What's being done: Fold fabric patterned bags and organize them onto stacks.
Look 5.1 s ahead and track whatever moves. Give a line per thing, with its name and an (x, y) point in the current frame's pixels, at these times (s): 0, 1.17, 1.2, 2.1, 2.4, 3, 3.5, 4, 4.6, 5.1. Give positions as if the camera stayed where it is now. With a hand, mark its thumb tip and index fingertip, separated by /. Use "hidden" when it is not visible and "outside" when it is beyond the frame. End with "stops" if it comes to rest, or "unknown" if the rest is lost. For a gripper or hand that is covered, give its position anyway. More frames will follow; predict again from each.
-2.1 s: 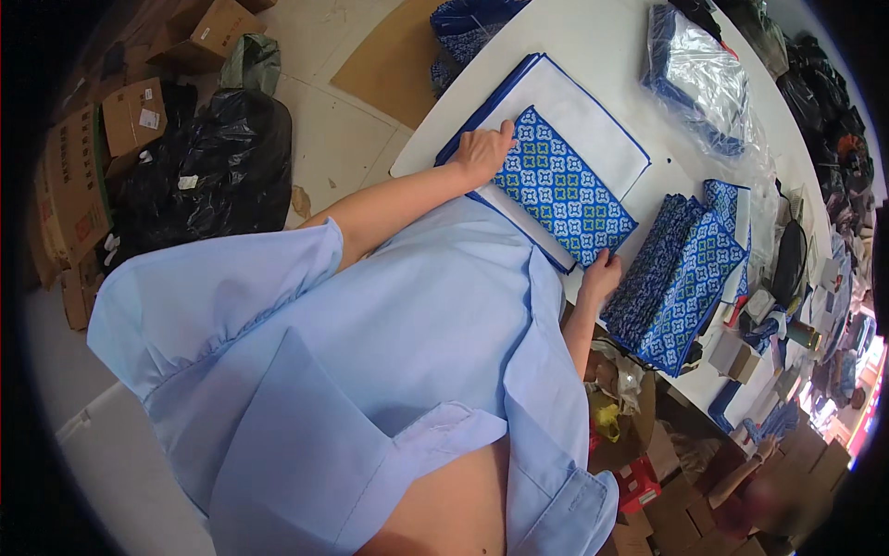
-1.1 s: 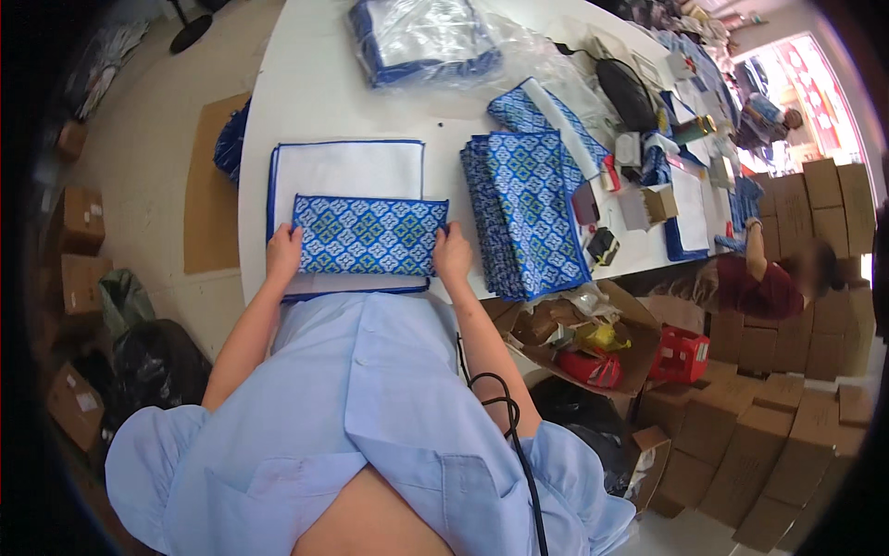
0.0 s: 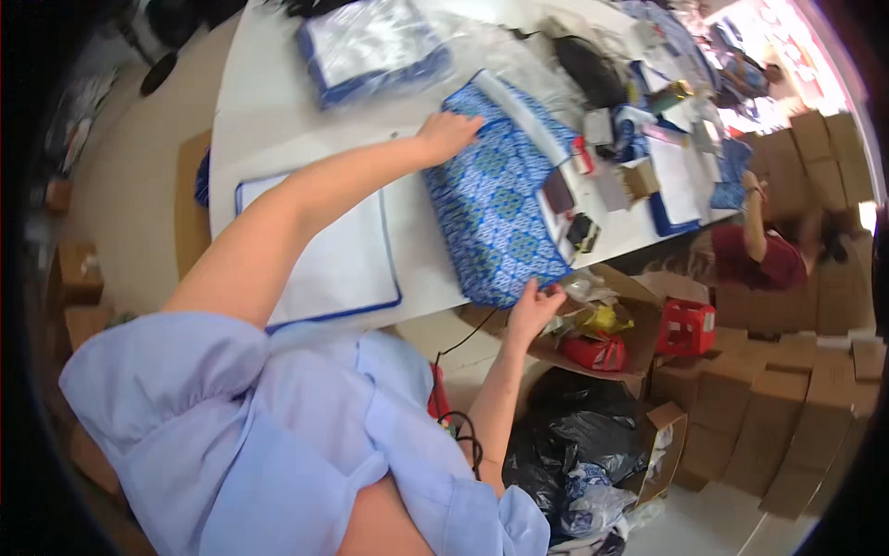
blue patterned fabric bag with white back: (500, 208) (521, 203) stops
blue patterned fabric bag with white back: (331, 257) (331, 257) (331, 257) (305, 238) (308, 231) (307, 264) (316, 234) (314, 232) (316, 227) (301, 227)
left hand: (484, 135)/(483, 124) (314, 319)/(306, 282) (314, 319)/(306, 283) (277, 298)/(284, 285) (260, 280)/(270, 266) (257, 336)/(259, 328) (246, 218)/(243, 215) (255, 222)/(248, 212) (319, 248)/(302, 222) (314, 246)/(299, 221)
right hand: (537, 280)/(554, 281) (395, 297)/(377, 270) (396, 297)/(378, 271) (412, 253)/(404, 247) (411, 244)/(406, 234) (426, 286)/(421, 281) (385, 180)/(387, 165) (375, 178)/(374, 159) (381, 174)/(377, 153) (336, 202)/(334, 177)

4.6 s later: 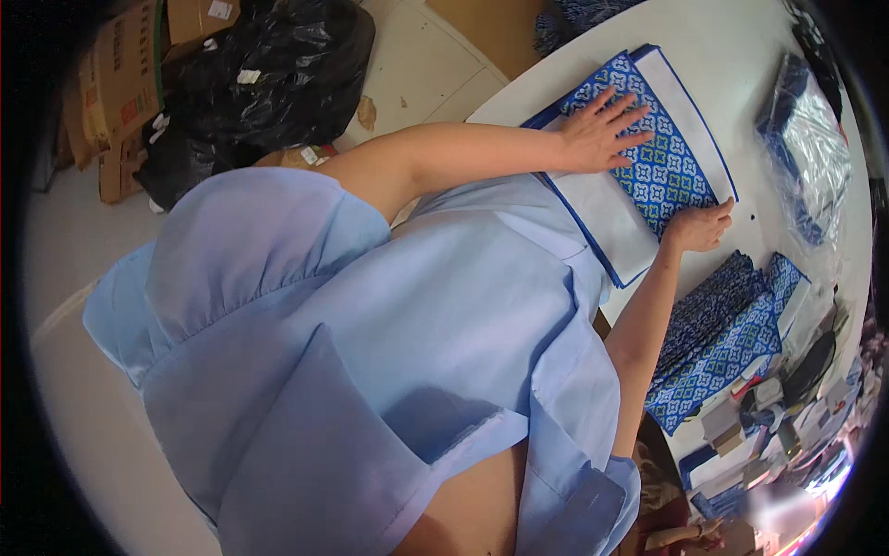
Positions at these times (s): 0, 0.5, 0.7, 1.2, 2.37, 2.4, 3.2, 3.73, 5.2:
blue patterned fabric bag with white back: (646, 150) (645, 137) (652, 150) (652, 162) (646, 159) (642, 154) (639, 149) (643, 146) (713, 359)
left hand: (629, 164)/(649, 134) (630, 158)/(649, 131) (622, 145)/(640, 119) (618, 118)/(635, 94) (621, 60)/(617, 59) (628, 66)/(622, 62) (631, 57)/(618, 54) (594, 81)/(580, 77) (766, 312)/(771, 300)
right hand: (717, 209)/(733, 198) (685, 174)/(711, 167) (625, 167)/(651, 147) (700, 220)/(722, 211) (710, 199)/(705, 200) (711, 204)/(706, 206) (711, 205)/(701, 211) (689, 215)/(690, 226) (660, 407)/(654, 411)

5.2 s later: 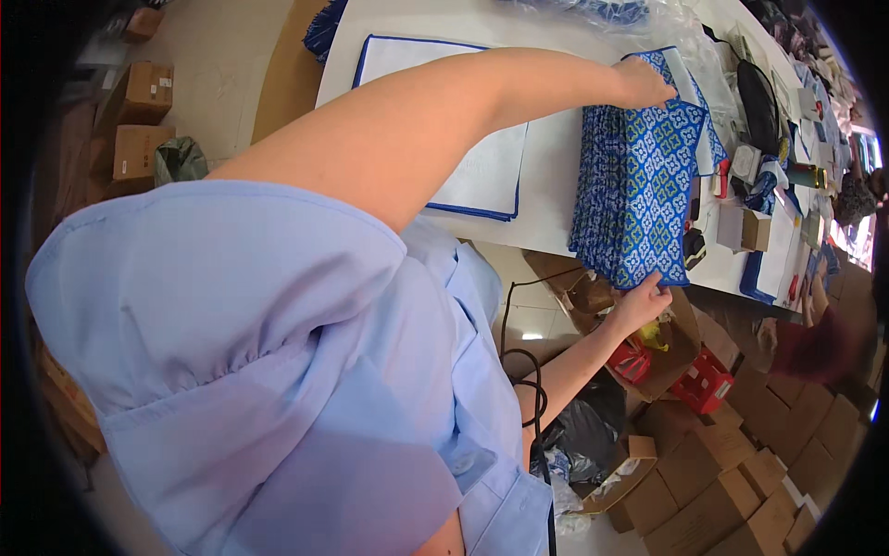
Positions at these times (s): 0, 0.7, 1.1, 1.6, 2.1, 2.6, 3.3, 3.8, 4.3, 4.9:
blue patterned fabric bag with white back: (465, 160) (465, 160) (465, 160) (467, 105) (464, 100) (457, 135) (465, 115) (470, 119) (482, 117) (460, 119)
left hand: (661, 109)/(655, 96) (578, 162)/(606, 141) (377, 202)/(389, 174) (383, 173)/(389, 161) (371, 144)/(381, 133) (335, 192)/(344, 184) (379, 70)/(378, 67) (439, 94)/(438, 65) (431, 109)/(416, 77) (433, 104)/(412, 75)
right hand: (658, 272)/(661, 280) (524, 226)/(536, 198) (492, 222)/(491, 192) (519, 204)/(515, 191) (532, 187)/(525, 173) (546, 222)/(537, 213) (546, 100)/(557, 101) (544, 100)/(559, 90) (551, 97)/(560, 94) (445, 125)/(447, 96)

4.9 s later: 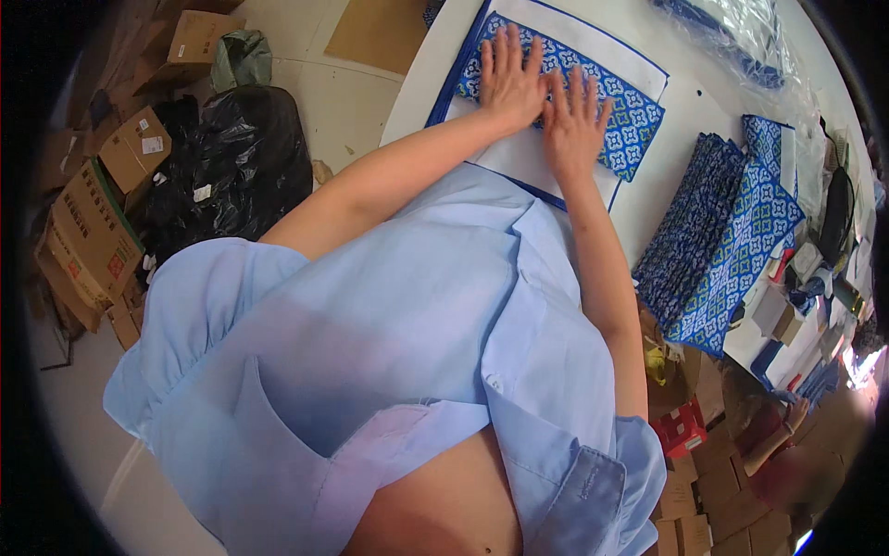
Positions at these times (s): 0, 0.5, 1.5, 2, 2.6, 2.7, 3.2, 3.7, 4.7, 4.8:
blue patterned fabric bag with white back: (563, 97) (563, 95) (566, 99) (570, 100) (593, 125) (592, 122) (564, 119) (638, 170) (731, 258) (730, 260)
left hand: (550, 78)/(538, 40) (544, 77)/(532, 40) (542, 75)/(532, 38) (544, 75)/(532, 39) (523, 76)/(515, 49) (526, 63)/(514, 50) (501, 59)/(488, 57) (622, 53)/(619, 51) (764, 186)/(769, 177) (772, 203)/(781, 193)
right hand: (558, 105)/(571, 77) (654, 151)/(659, 153) (642, 171)/(645, 164) (628, 153)/(630, 156) (652, 181)/(652, 185) (653, 179)/(650, 182) (632, 168)/(629, 174) (689, 270)/(689, 266) (693, 338)/(693, 329) (697, 336)/(696, 347)

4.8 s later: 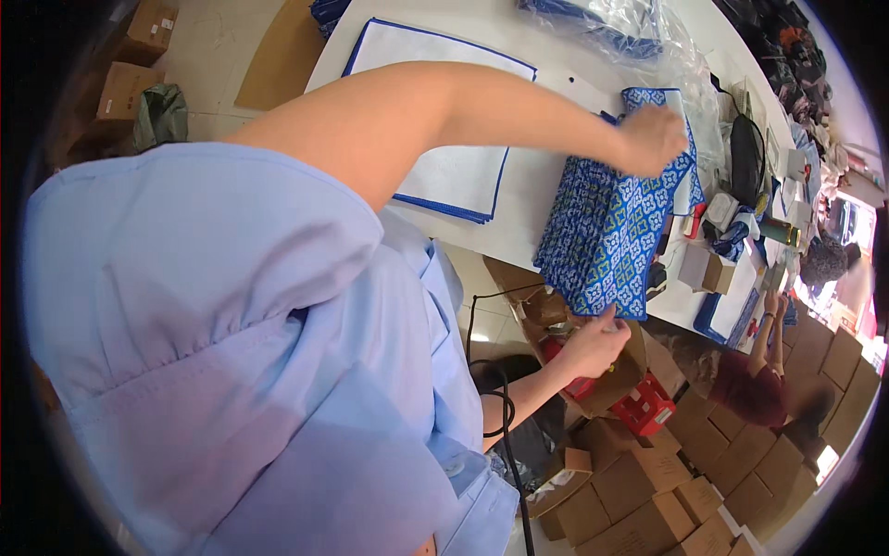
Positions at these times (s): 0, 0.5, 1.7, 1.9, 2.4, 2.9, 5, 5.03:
blue patterned fabric bag with white back: (451, 167) (451, 167) (451, 167) (451, 167) (436, 118) (433, 96) (451, 110) (443, 105)
left hand: (664, 161)/(672, 150) (637, 231)/(663, 202) (623, 221)/(651, 197) (562, 211)/(587, 202) (390, 178)/(391, 174) (378, 137)/(390, 131) (391, 117)/(389, 83) (402, 110)/(400, 78)
right hand: (617, 306)/(622, 318) (634, 244)/(663, 244) (608, 230)/(643, 234) (585, 229)/(613, 213) (495, 212)/(492, 198) (516, 183)/(510, 168) (509, 125)/(530, 126) (517, 130)/(532, 135)

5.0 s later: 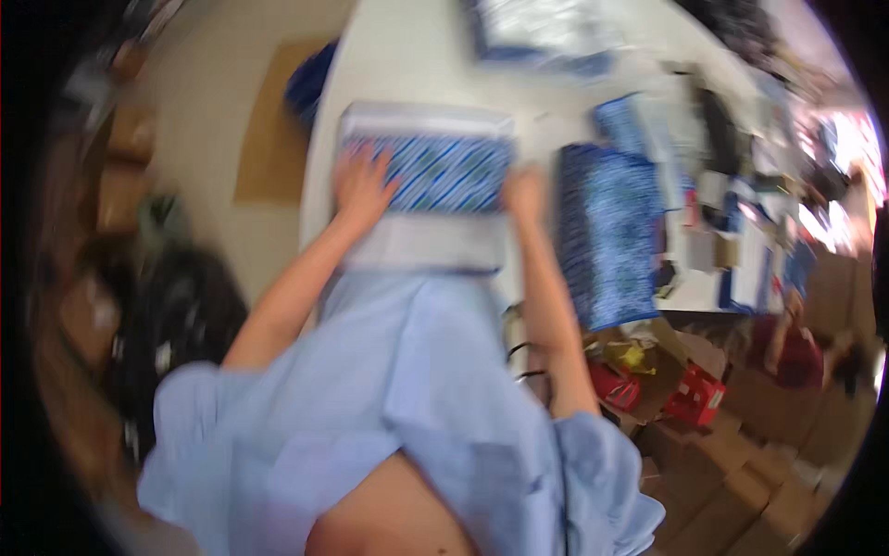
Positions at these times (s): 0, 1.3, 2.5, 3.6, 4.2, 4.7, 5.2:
blue patterned fabric bag with white back: (431, 172) (442, 180) (475, 202) (623, 243) stops
left hand: (394, 187)/(385, 157) (371, 204)/(360, 203) (402, 146)/(399, 147) (630, 161)/(636, 153) (634, 215)/(658, 192) (584, 224)/(611, 217) (386, 263)/(402, 244)
right hand: (504, 178)/(520, 179) (529, 210)/(533, 210) (568, 232)/(574, 228) (628, 318)/(639, 324) (593, 264)/(628, 262) (485, 283)/(498, 258) (469, 262)/(466, 253)

